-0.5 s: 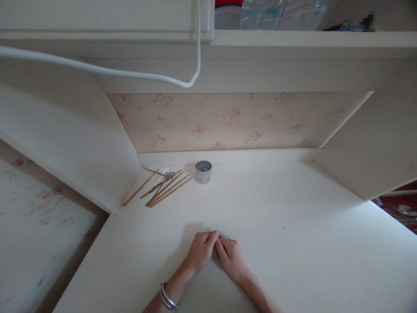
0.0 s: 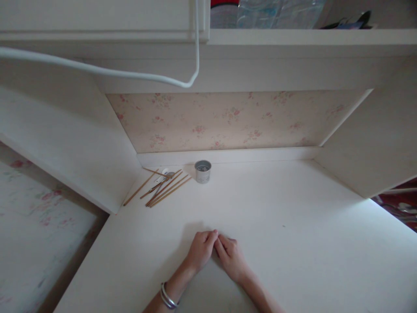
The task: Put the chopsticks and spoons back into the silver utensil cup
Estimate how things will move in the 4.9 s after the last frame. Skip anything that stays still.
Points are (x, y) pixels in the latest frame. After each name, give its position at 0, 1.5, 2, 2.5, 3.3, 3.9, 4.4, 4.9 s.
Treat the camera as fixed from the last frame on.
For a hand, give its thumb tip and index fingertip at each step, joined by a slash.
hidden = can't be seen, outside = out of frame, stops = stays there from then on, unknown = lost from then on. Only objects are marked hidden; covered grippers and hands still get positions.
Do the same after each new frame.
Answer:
silver utensil cup: (203, 171) (203, 171) (203, 171) (203, 171) (203, 171) (203, 171) (203, 172) (217, 208)
wooden chopstick: (155, 172) (155, 172) (155, 172) (161, 176) (168, 182) (171, 230) (173, 232) (165, 238)
wooden chopstick: (141, 187) (141, 187) (141, 187) hidden hidden (140, 254) (140, 252) (141, 250)
short metal spoon: (160, 183) (160, 183) (160, 183) (160, 183) (172, 187) (174, 234) stops
white ceramic spoon: (160, 176) (160, 176) (160, 176) hidden hidden (180, 219) (177, 218) (176, 218)
left hand: (217, 229)/(217, 248) (217, 229)/(219, 247) (201, 211)/(198, 219) (165, 171)/(158, 169) (183, 183)/(177, 178) (184, 233)/(181, 217) (181, 237)/(180, 223) (178, 241)/(178, 230)
right hand: (214, 239)/(213, 251) (215, 238)/(212, 250) (213, 239)/(216, 253) (212, 234)/(215, 249) (213, 232)/(215, 247) (208, 218)/(207, 213) (207, 179)/(206, 174) (222, 216)/(220, 213)

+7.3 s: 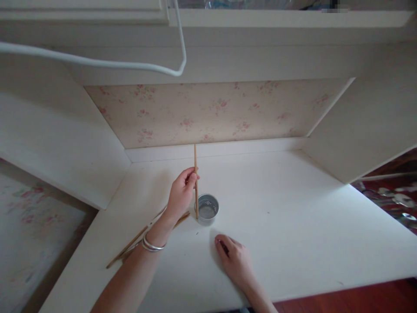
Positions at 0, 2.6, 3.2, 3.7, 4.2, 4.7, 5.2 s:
wooden chopstick: (196, 181) (203, 191) stops
wooden chopstick: (134, 241) (132, 237) (149, 222) (219, 181) (212, 190) stops
left hand: (196, 173)/(198, 168) (210, 224)/(200, 198) (208, 222)/(200, 200) (211, 224)/(204, 201) stops
right hand: (219, 241)/(215, 244) (136, 235)/(138, 238) (143, 221)/(136, 219) (217, 180)/(216, 176) (210, 186)/(208, 188) (208, 190)/(207, 192) (207, 190)/(205, 192)

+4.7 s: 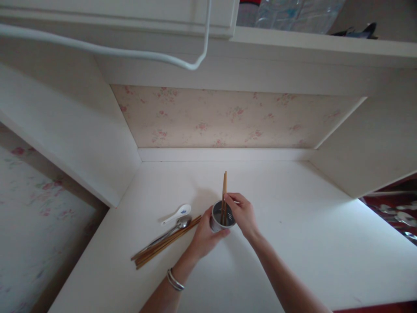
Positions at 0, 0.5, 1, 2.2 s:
left hand: (229, 232)/(219, 206) (229, 232)/(220, 207) (230, 232)/(222, 207) (170, 240)/(171, 240)
right hand: (226, 195)/(223, 196) (225, 194)/(222, 196) (224, 196)/(220, 198) (220, 230)/(227, 207)

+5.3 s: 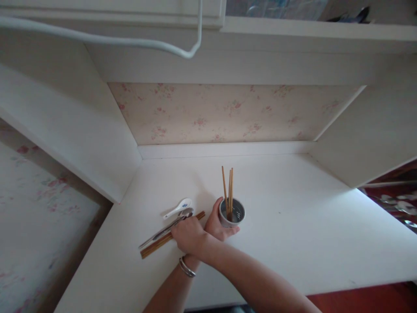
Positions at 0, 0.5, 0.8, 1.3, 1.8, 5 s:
wooden chopstick: (172, 234) (165, 232) (197, 222) (246, 186) (234, 193) hidden
wooden chopstick: hidden hidden (172, 230) (172, 230) (172, 230) (231, 188)
right hand: (178, 235)/(178, 236) (174, 233)/(171, 234) (199, 221)/(186, 217) (246, 185)/(241, 185) (234, 191)/(229, 194) (228, 226)/(234, 202)

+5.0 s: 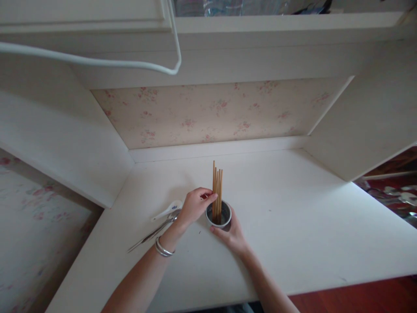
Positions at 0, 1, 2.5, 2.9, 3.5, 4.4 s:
wooden chopstick: hidden hidden (161, 238) (154, 242) (231, 188) (221, 195)
right hand: (212, 227)/(220, 202) (212, 227)/(220, 202) (169, 233)/(169, 232) (166, 231)/(159, 231) (233, 188)/(233, 184) (219, 211)/(223, 193)

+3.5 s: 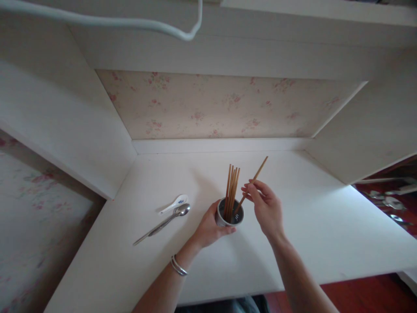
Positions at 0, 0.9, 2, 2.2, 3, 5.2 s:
wooden chopstick: (251, 185) (236, 192) hidden hidden hidden hidden
short metal spoon: (171, 219) (171, 219) (174, 217) (177, 216) (224, 189) hidden
left hand: (237, 232)/(228, 200) (238, 231)/(230, 200) (170, 223)/(174, 217) (175, 222)/(177, 218) (229, 190)/(225, 190) unknown
right hand: (250, 185)/(249, 181) (233, 208)/(236, 190) (225, 225)/(233, 202) (225, 225)/(232, 202) (226, 225)/(234, 201) (184, 213)/(186, 214)

